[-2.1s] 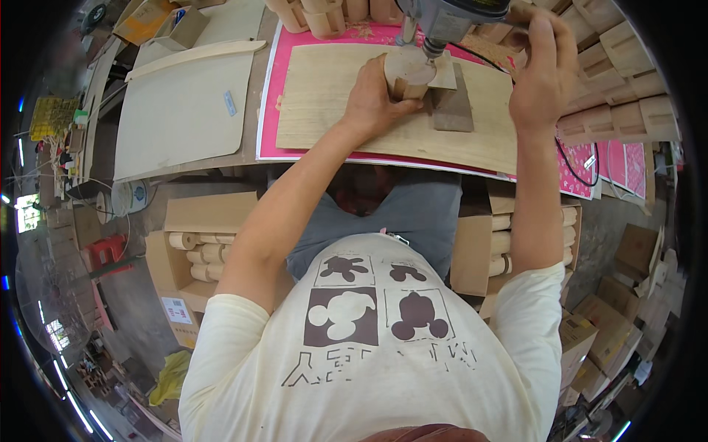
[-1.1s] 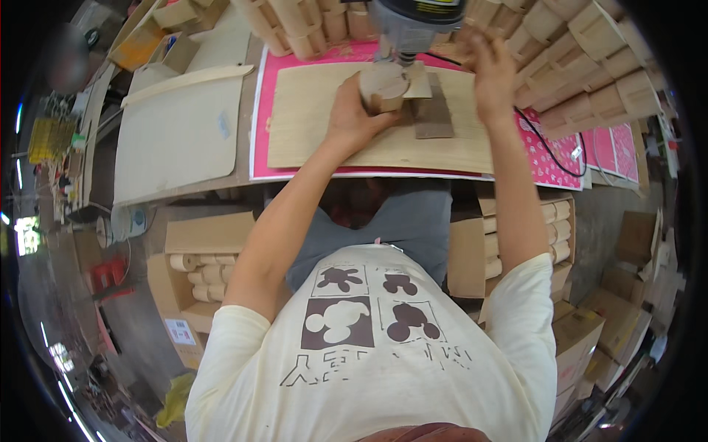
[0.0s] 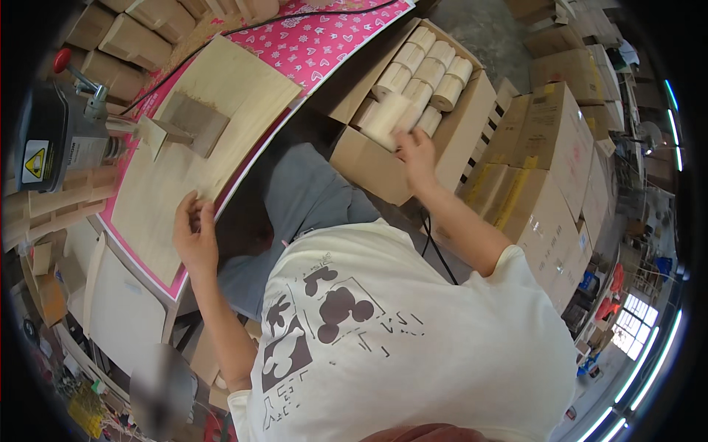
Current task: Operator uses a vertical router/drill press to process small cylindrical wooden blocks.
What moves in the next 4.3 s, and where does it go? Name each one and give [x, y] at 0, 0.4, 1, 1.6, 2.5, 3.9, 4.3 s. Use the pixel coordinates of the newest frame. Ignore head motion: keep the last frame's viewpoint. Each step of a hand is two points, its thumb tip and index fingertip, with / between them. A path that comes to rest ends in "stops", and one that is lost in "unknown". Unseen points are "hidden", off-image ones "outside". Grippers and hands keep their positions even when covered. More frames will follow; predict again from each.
slotted wooden cylinder: [389, 119] [433, 119] [433, 113] hidden hidden [433, 114] [433, 114]
slotted wooden cylinder: hidden hidden hidden hidden [221, 375] [143, 275] [146, 220]
left hand: [207, 206]/[195, 193] [205, 206]/[196, 196] [212, 208]/[204, 200] [224, 306]/[212, 304] [219, 370]/[233, 374] [172, 271]/[141, 266] [172, 228]/[144, 220]
right hand: [393, 131]/[395, 131] [430, 113]/[448, 120] [426, 124]/[439, 115] [316, 165]/[309, 163] [270, 212]/[267, 212] [270, 237]/[266, 235] [275, 224]/[270, 222]

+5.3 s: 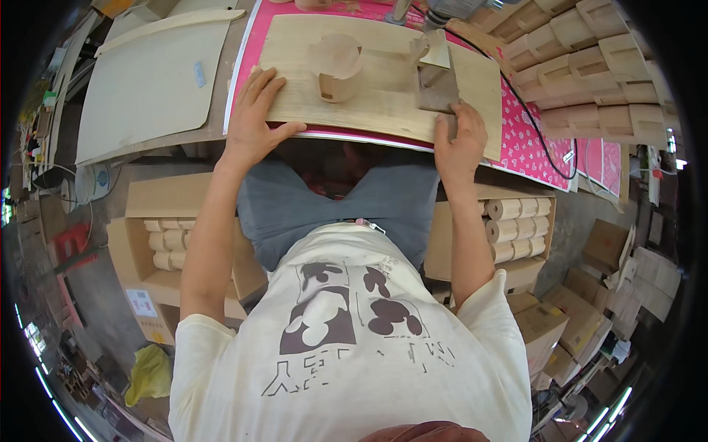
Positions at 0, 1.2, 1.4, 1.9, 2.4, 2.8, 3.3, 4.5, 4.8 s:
slotted wooden cylinder: [337, 67] [337, 67] [337, 67] [337, 67] [344, 69] [372, 55] [395, 48] [399, 50] [404, 49]
left hand: [297, 124]/[281, 78] [287, 126]/[278, 81] [284, 126]/[272, 81] [300, 118]/[272, 64] [345, 99]/[316, 49] [368, 89]/[346, 40] [388, 77]/[373, 31] [391, 79]/[377, 31] [395, 78]/[383, 31]
right hand: [439, 119]/[453, 105] [446, 114]/[455, 114] [446, 113]/[452, 113] [451, 116]/[454, 110] [448, 124]/[449, 113] [451, 125]/[449, 114] [452, 124]/[452, 114] [510, 69]/[502, 64] outside

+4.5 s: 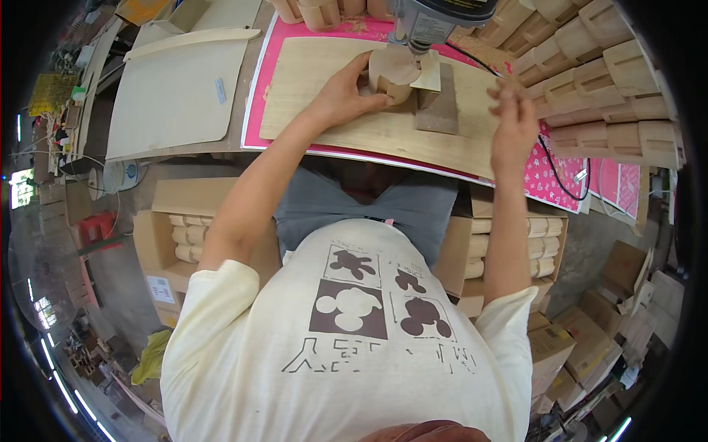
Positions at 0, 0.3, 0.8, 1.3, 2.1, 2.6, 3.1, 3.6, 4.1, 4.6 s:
slotted wooden cylinder: [394, 74] [399, 73] [390, 73] [394, 74] [368, 80] [378, 93] [390, 77] [395, 74] [398, 74] [402, 74]
drill press lever with red knob: hidden [522, 1] [516, 10] [532, 20] hidden hidden hidden hidden [528, 7] [529, 19]
left hand: [389, 102]/[377, 54] [392, 101]/[383, 54] [385, 100]/[375, 55] [389, 101]/[378, 55] [365, 116]/[340, 79] [371, 124]/[354, 76] [383, 107]/[366, 59] [389, 103]/[374, 55] [394, 103]/[383, 54] [396, 103]/[385, 56]
right hand: [504, 89]/[498, 83] outside outside [523, 12]/outside [481, 103]/[485, 95] [462, 110]/[464, 101] [462, 110]/[463, 104] [463, 111]/[463, 105] outside outside

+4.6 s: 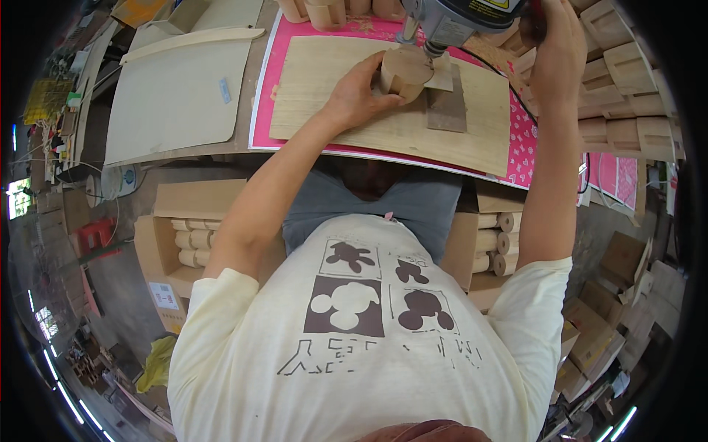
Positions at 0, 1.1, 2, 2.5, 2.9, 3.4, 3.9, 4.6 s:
drill press lever with red knob: [535, 22] [508, 19] hidden hidden hidden hidden [527, 31] [524, 17]
right hand: outside [517, 19]/[504, 16] [465, 104]/[468, 96] [464, 105]/[468, 95] [469, 97]/[466, 92] outside [533, 13]/[511, 11] outside

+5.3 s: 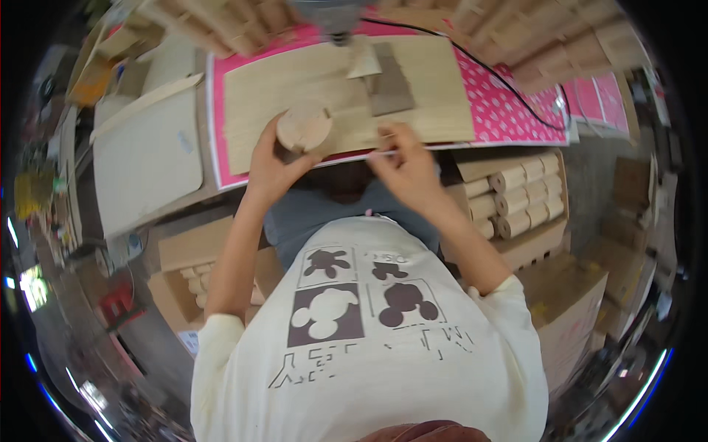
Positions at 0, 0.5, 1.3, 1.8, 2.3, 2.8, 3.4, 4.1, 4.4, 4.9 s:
slotted wooden cylinder: [304, 131] [431, 181] [482, 186] [474, 189] hidden hidden hidden hidden hidden [483, 200]
left hand: [316, 158]/[289, 112] [421, 212]/[424, 163] [349, 188]/[349, 160] [303, 159]/[300, 145] [292, 162]/[288, 149] [270, 162]/[248, 134] [266, 166]/[240, 137] [260, 167]/[238, 137] [245, 172]/[226, 142] [215, 154]/[212, 142]
right hand: [371, 160]/[381, 131] [424, 212]/[446, 185] [481, 189]/[477, 190] [492, 158]/[495, 150] [470, 128]/[471, 122] [474, 127]/[474, 123] [477, 127]/[477, 123] [477, 128]/[476, 123] [493, 142]/[491, 138] [482, 198]/[483, 209]

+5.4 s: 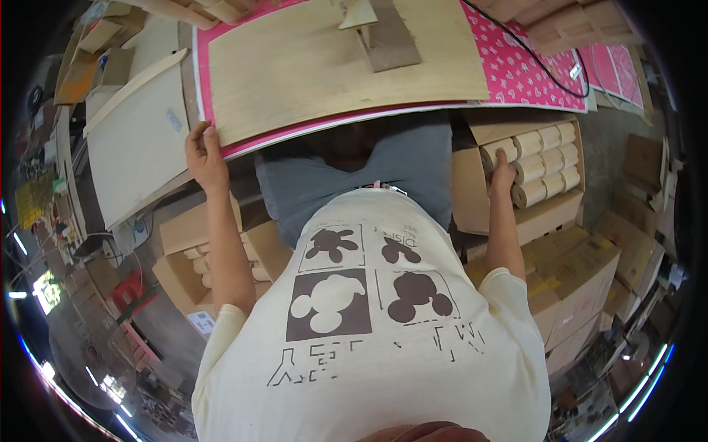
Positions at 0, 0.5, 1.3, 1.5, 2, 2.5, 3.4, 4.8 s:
slotted wooden cylinder: [498, 154] [500, 153] [523, 153] [524, 156] hidden hidden [483, 172] [483, 172]
slotted wooden cylinder: hidden hidden hidden [233, 240] [233, 240] [234, 240] [201, 205] [291, 52]
left hand: [209, 129]/[205, 122] [201, 142]/[196, 135] [233, 248]/[229, 248] [258, 233]/[249, 238] [236, 246]/[234, 263] [258, 224]/[235, 225] [252, 208]/[206, 186] [307, 79]/[279, 42]
right hand: [494, 150]/[492, 157] [502, 149]/[494, 156] [520, 158]/[521, 162] [512, 164]/[518, 166] [503, 154]/[509, 156] [491, 142]/[497, 134] [281, 191]/[275, 145] [353, 103]/[352, 75]

